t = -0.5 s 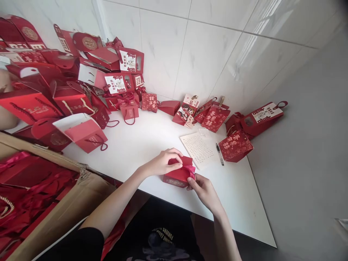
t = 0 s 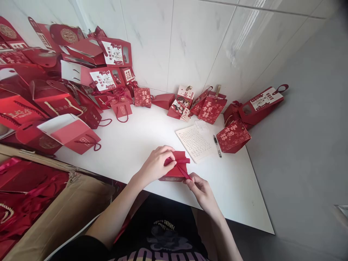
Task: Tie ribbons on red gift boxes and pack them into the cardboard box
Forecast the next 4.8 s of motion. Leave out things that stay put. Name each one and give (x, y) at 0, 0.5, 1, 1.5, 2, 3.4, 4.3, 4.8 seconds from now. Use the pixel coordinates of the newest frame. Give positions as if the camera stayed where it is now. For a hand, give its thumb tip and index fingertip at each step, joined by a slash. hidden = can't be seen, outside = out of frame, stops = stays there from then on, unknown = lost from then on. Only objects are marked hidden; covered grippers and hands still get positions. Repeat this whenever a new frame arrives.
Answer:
red gift box with ribbon bow: (175, 167) (174, 167) (175, 167) (175, 166) (173, 167) (162, 153) (123, 244) outside
left hand: (174, 161)/(173, 163) (174, 160)/(174, 160) (167, 154)/(161, 163) (163, 156)/(161, 166) (160, 154)/(162, 165) (145, 144)/(159, 153) outside/(123, 219) outside/(104, 220)
right hand: (187, 179)/(194, 189) (176, 218)/(175, 210) (188, 153)/(191, 166) (186, 157)/(191, 167) (192, 170)/(193, 156) (195, 167)/(193, 162) (186, 181)/(185, 174) unknown

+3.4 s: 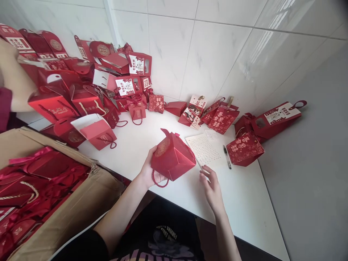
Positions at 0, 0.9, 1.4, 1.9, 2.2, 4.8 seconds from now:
red gift box with ribbon bow: (173, 157) (132, 239) outside outside hidden hidden
left hand: (158, 146)/(170, 156) outside/(134, 215) outside/(120, 210) unknown
right hand: (204, 175)/(201, 169) (193, 188)/(192, 181) unknown

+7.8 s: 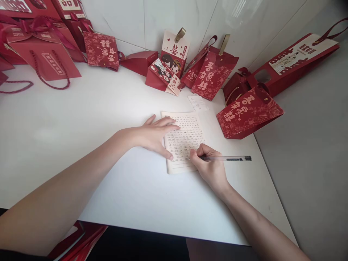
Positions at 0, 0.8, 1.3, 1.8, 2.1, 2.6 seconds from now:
black and clear pen: (224, 158) (227, 158) (226, 155) (226, 151) (194, 141) (194, 141)
left hand: (172, 157)/(179, 128) (173, 159)/(180, 129) (171, 156)/(179, 128) (172, 159)/(179, 130) (170, 159)/(180, 131) (177, 165)/(180, 132)
right hand: (192, 151)/(204, 162) (195, 153)/(206, 162) (195, 151)/(206, 161) (207, 138)/(209, 137) (181, 174)/(175, 168) unknown

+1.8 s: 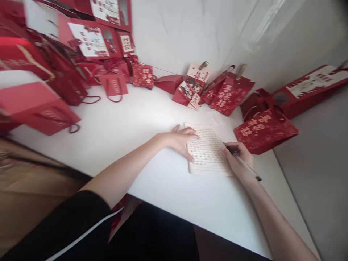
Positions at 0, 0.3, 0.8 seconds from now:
black and clear pen: (243, 162) (211, 150) (211, 150)
right hand: (225, 148)/(226, 147) (205, 167)/(200, 162) unknown

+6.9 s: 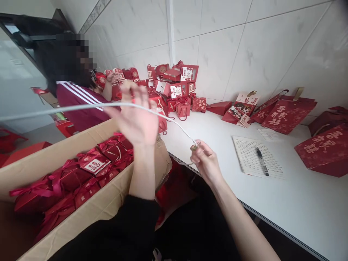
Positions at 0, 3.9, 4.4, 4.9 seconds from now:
yellow binder clip: (194, 147) (137, 165) (159, 159) (164, 175)
left hand: (92, 104)/(124, 92) (110, 193)/(130, 201) (72, 215)/(116, 171) (71, 223)/(152, 159)
right hand: (196, 149)/(194, 145) (131, 151)/(121, 149) (163, 152)/(153, 144) (173, 173)/(158, 161)

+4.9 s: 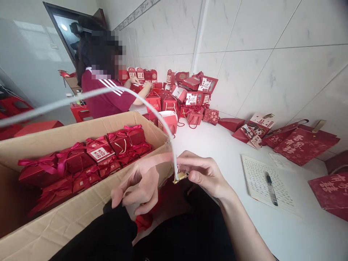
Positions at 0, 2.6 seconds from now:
yellow binder clip: (180, 177) (132, 197)
right hand: (190, 177)/(175, 161) (151, 187)/(121, 202)

